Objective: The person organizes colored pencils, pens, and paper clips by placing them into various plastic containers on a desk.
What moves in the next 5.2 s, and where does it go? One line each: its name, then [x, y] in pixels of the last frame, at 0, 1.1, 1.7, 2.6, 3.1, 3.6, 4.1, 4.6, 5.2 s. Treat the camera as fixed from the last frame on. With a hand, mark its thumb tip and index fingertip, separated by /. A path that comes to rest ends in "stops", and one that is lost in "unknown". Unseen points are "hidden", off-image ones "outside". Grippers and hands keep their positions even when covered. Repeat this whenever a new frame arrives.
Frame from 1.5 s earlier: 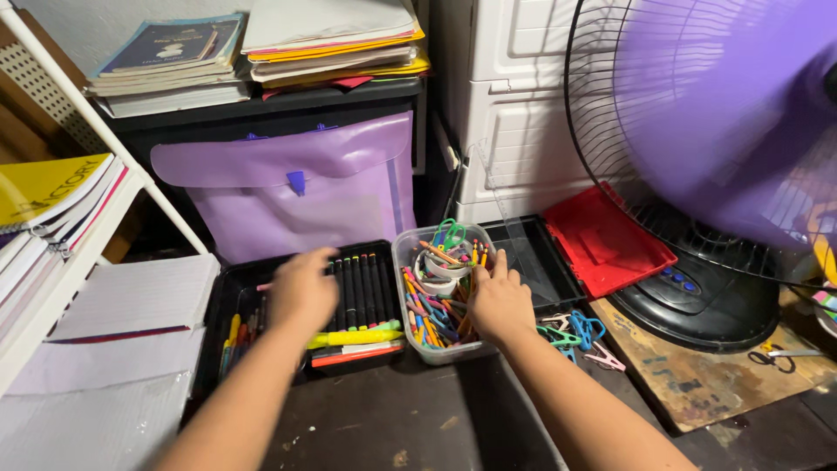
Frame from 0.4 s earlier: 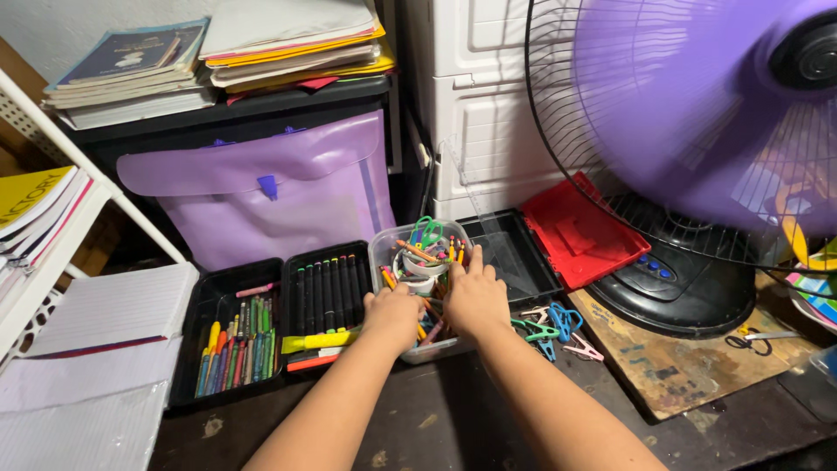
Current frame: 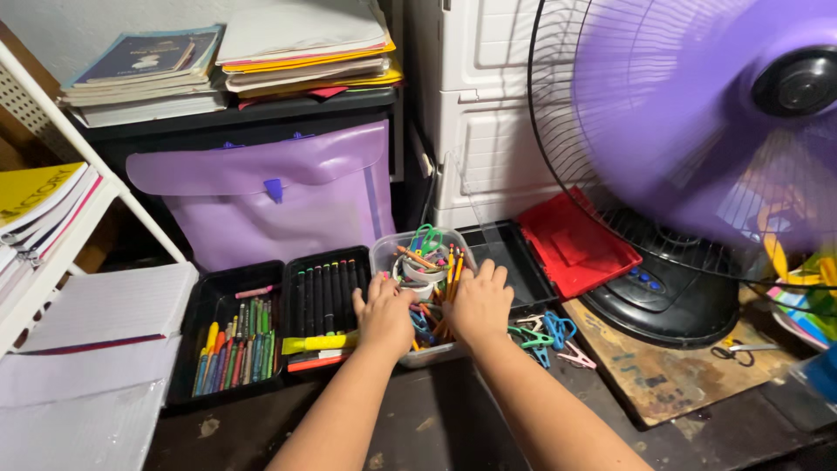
yellow pencil: [458, 271] [513, 220] [511, 235] [505, 266] stops
yellow pencil: hidden [449, 292] [449, 292] [441, 252] [511, 210] [487, 243] [477, 261] stops
yellow pencil: hidden hidden hidden hidden [446, 295] [446, 295] [450, 264] [437, 245] [517, 230]
left hand: [401, 311]/[416, 301] [395, 304]/[398, 291] stops
right hand: [448, 305]/[469, 280] [517, 243]/[513, 223] [506, 257]/[501, 246] [444, 284]/[443, 283] [527, 250]/[522, 239] [523, 260]/[515, 257] [419, 304]/[433, 303] [443, 291]/[441, 284] [529, 263]/[523, 257]

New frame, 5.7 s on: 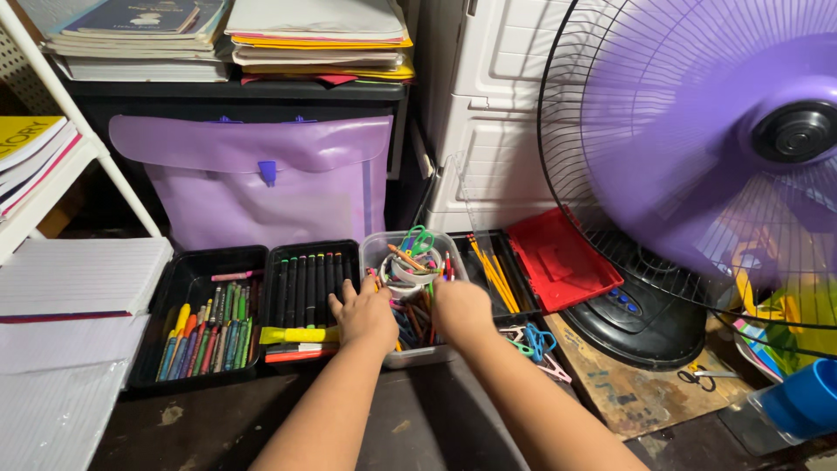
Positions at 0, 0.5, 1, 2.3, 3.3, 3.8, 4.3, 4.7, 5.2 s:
dark pencil: [449, 268] [443, 268] [436, 266] [490, 254] [509, 271] [509, 271] [509, 271] [509, 271] hidden
blue-capped pen: [432, 302] [432, 302] [432, 302] [432, 302] [432, 302] [449, 276] [445, 270] [430, 276] [446, 236]
right hand: [441, 297]/[440, 292] [441, 302]/[440, 300] [438, 295]/[437, 295] [476, 279]/[471, 275] [432, 305]/[430, 302] [422, 309]/[426, 301] [427, 310]/[428, 301] [416, 306]/[415, 298] [470, 262]/[462, 252]

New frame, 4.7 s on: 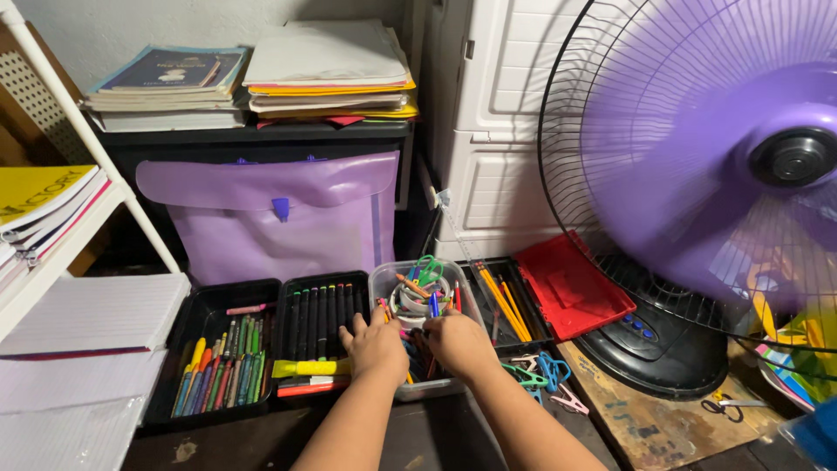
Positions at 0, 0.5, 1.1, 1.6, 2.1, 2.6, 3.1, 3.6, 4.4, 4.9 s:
blue-capped pen: [434, 307] [447, 272] [458, 283] [453, 310] stops
clear plastic lid: [463, 250] [463, 250] [463, 250] [463, 250] [504, 251] [528, 258] [526, 263] [536, 270] [555, 271] [566, 267]
right hand: [427, 335]/[425, 328] [478, 291]/[470, 281] [480, 309]/[474, 296] [497, 301]/[488, 292] [514, 303]/[500, 284] [534, 311]/[526, 288] [523, 309]/[521, 289] [498, 322]/[500, 323] [566, 299]/[563, 290] [568, 289]/[572, 286]

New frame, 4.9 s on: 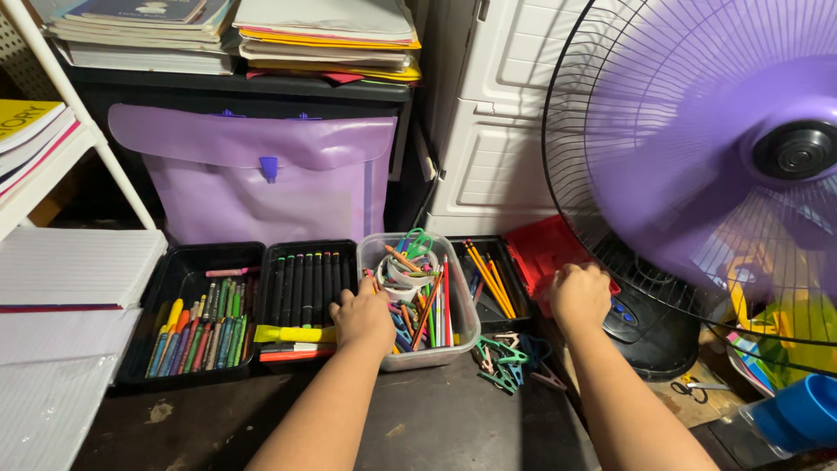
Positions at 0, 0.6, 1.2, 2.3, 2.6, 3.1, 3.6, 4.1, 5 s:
clear plastic lid: [562, 251] [545, 261] stops
red-orange pencil: [428, 310] [428, 310] [430, 301] [441, 282] [438, 262] [482, 254] hidden hidden hidden
red pencil: [447, 301] [447, 301] [447, 301] [447, 301] [447, 301] [447, 301] [447, 301] [431, 279] [454, 267]
right hand: [559, 274]/[563, 271] [543, 295]/[555, 277] [434, 304]/[435, 297] [416, 324]/[428, 326] [435, 300]/[433, 293] [481, 286]/[483, 273] [451, 282]/[448, 273] [439, 304]/[439, 301] [482, 293]/[479, 278]

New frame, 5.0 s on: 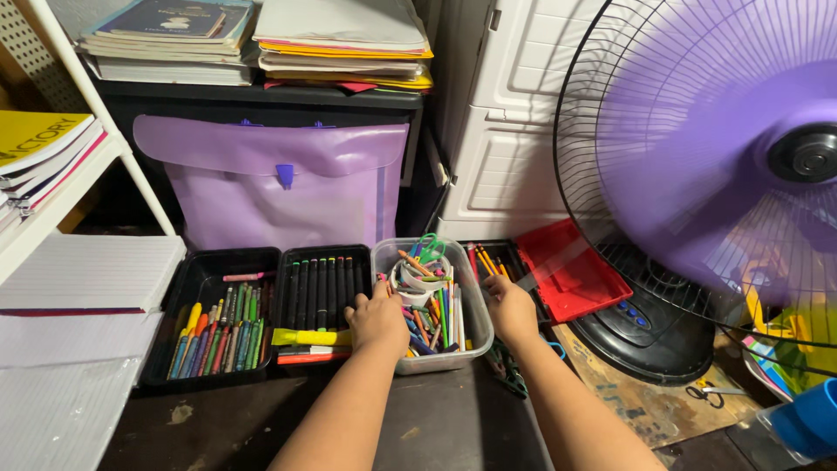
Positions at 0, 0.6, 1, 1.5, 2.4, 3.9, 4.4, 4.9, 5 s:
white pencil: [459, 315] [450, 279] [450, 280] [448, 266] [501, 245] [474, 267] stops
pale translucent pen: hidden hidden hidden hidden [459, 319] [452, 282] [494, 249] [490, 266] [489, 270]
right hand: [493, 296]/[490, 281] [449, 305]/[450, 302] [450, 313]/[449, 306] [453, 305]/[451, 288] [494, 269]/[495, 258] [447, 317]/[449, 311] [488, 268]/[491, 263] [494, 290]/[501, 277] [489, 281]/[496, 269]

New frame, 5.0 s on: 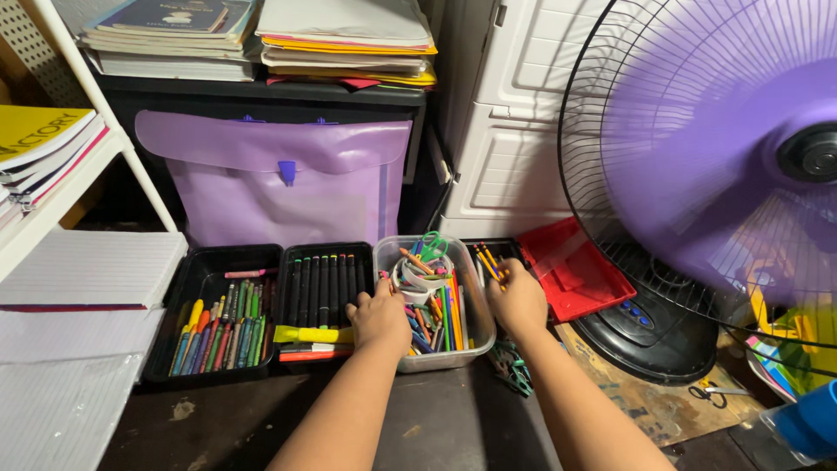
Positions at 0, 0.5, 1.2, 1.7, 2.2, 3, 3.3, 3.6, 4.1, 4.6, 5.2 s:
pale translucent pen: [493, 269] [489, 288] [489, 288] [489, 288] [489, 288] [489, 288] [489, 288] hidden hidden hidden hidden
white pen: hidden hidden [451, 274] [509, 257] [485, 278] [490, 292] [490, 292] hidden hidden hidden hidden
orange pencil with eraser: [458, 310] [458, 310] [458, 310] [458, 310] [458, 310] [454, 283] [451, 273] [512, 234] [489, 253] [493, 265] [493, 265]
blue pencil: hidden hidden hidden hidden hidden hidden hidden hidden [441, 324] [441, 324] [453, 289]
right hand: [493, 280]/[501, 268] [450, 311]/[454, 310] [448, 299]/[452, 285] [502, 274]/[511, 263] [493, 277]/[501, 255] [453, 316]/[456, 302] [456, 300]/[453, 289] [498, 277]/[501, 253] [494, 281]/[496, 261] [483, 278]/[480, 268] [446, 319]/[444, 318]

